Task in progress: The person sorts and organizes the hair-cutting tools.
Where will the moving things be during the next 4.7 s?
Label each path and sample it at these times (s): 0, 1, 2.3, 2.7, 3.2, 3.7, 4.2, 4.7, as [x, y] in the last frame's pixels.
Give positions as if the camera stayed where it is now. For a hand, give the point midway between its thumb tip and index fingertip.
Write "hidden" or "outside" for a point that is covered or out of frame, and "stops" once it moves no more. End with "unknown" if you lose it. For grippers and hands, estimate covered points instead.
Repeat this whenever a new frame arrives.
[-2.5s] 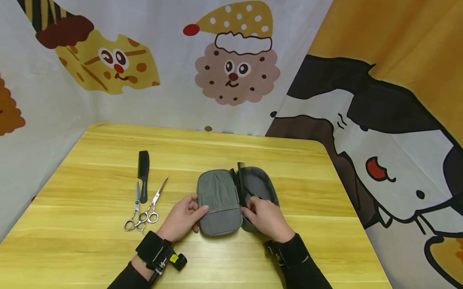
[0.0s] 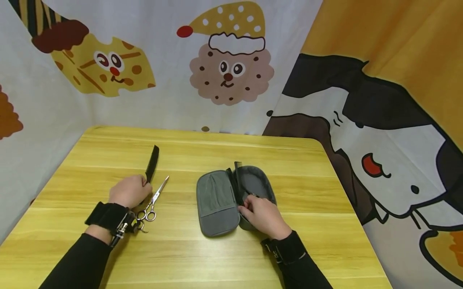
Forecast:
black wide comb with handle: [150, 169] [212, 177] [236, 177] [243, 187] [241, 189] [241, 191] stops
thin black tail comb: [240, 184] [240, 184] [240, 184] hidden hidden hidden hidden [250, 185]
left hand: [147, 190] [228, 202] [205, 198] stops
right hand: [245, 212] [234, 212] [253, 207] [261, 215] [253, 217] [249, 218] [250, 217] [253, 206]

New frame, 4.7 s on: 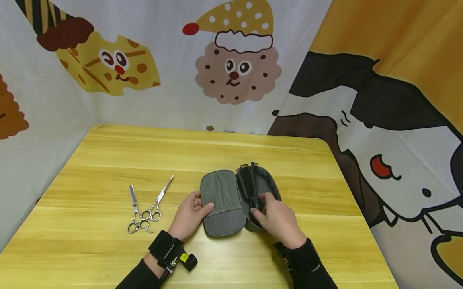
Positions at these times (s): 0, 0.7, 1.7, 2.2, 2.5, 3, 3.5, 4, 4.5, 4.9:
grey zip pouch: [241, 201] [241, 201] [244, 204] [243, 204] [243, 207] [239, 213] [239, 213] [238, 213] [238, 213] [238, 210]
black wide comb with handle: [250, 193] [249, 198] [247, 231] stops
thin black tail comb: [255, 186] [255, 187] [256, 189] [258, 190] [263, 198] [260, 210] [256, 213] [256, 212] [257, 209] [262, 202]
right hand: [259, 207] [259, 215] [267, 189] [257, 173] [261, 175] [262, 182] [261, 180] [260, 180] [261, 182] [265, 177]

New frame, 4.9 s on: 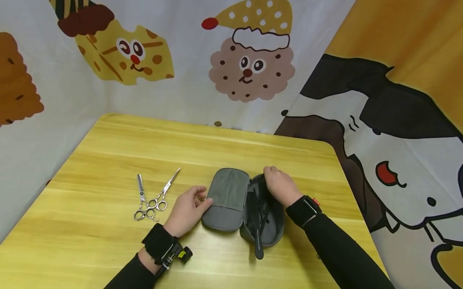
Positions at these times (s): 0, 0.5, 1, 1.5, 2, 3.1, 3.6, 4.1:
grey zip pouch: [244, 206] [244, 206] [248, 204] [248, 204] [251, 203] [232, 180] [224, 174] [224, 174]
black wide comb with handle: [255, 223] [255, 223] [263, 221] [272, 212] [260, 181] stops
pointed silver scissors: [163, 192] [165, 191] [170, 192] [188, 189] [238, 208] [251, 201] [242, 202] [240, 197]
left hand: [210, 196] [167, 200] [170, 201] [193, 197] [246, 219] [212, 185] [208, 187] [209, 188]
right hand: [271, 176] [276, 185] [264, 237] [273, 223] [238, 231] [256, 208] [253, 210] [250, 207]

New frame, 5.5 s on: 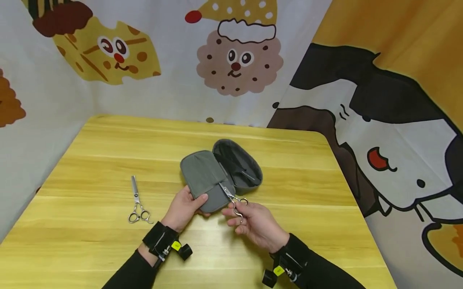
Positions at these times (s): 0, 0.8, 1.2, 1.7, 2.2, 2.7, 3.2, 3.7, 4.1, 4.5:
grey zip pouch: [221, 174] [228, 180] [228, 179] [228, 180] [229, 181] stops
pointed silver scissors: [229, 195] [222, 186] [222, 186] [220, 187] [221, 187] stops
silver thinning scissors: [137, 201] [137, 201] [137, 201] [137, 201] [137, 201] [140, 201] [142, 200] [146, 206] [156, 207] [204, 202]
left hand: [208, 191] [213, 198] [214, 199] [213, 202] [211, 205] [152, 189] [143, 193] [153, 204] [165, 198] [201, 193]
right hand: [235, 207] [235, 205] [234, 214] [232, 215] [234, 215] [239, 214] [242, 212] [243, 213] [241, 214] [226, 217]

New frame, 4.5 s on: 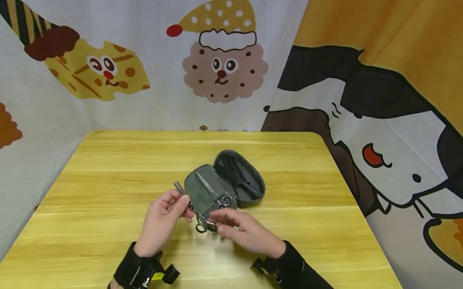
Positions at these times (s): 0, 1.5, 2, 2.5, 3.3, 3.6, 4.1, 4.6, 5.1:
silver thinning scissors: [193, 210] [218, 201] [219, 201] [223, 201] [234, 208] [227, 208] [217, 211] [217, 207] [224, 213]
left hand: [190, 201] [205, 199] [191, 194] [203, 200] [201, 201] [203, 203] [202, 201] [204, 209] [202, 206]
right hand: [217, 224] [236, 198] [238, 197] [241, 197] [252, 204] [245, 203] [232, 216] [231, 216] [237, 218]

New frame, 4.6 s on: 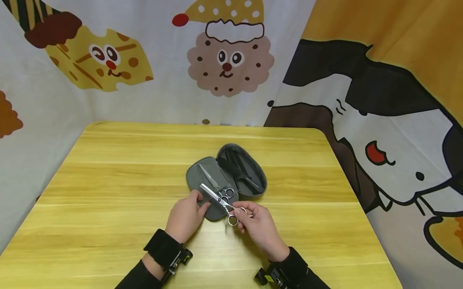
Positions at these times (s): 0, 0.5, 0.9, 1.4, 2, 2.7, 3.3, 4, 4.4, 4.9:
grey zip pouch: [225, 180] [226, 180] [225, 179] [224, 182] [226, 185] [231, 184] [228, 186] [231, 192] [232, 194] [217, 199]
silver thinning scissors: [222, 202] [229, 207] [231, 211] [211, 207] [212, 203] [205, 201] [205, 201] hidden hidden hidden
left hand: [208, 203] [205, 200] [207, 200] [210, 207] [211, 213] [199, 181] [223, 227] [227, 200] [217, 188] [206, 179]
right hand: [235, 211] [240, 213] [242, 215] [222, 213] [224, 210] [231, 201] [230, 201] [227, 229] [255, 191] [227, 181]

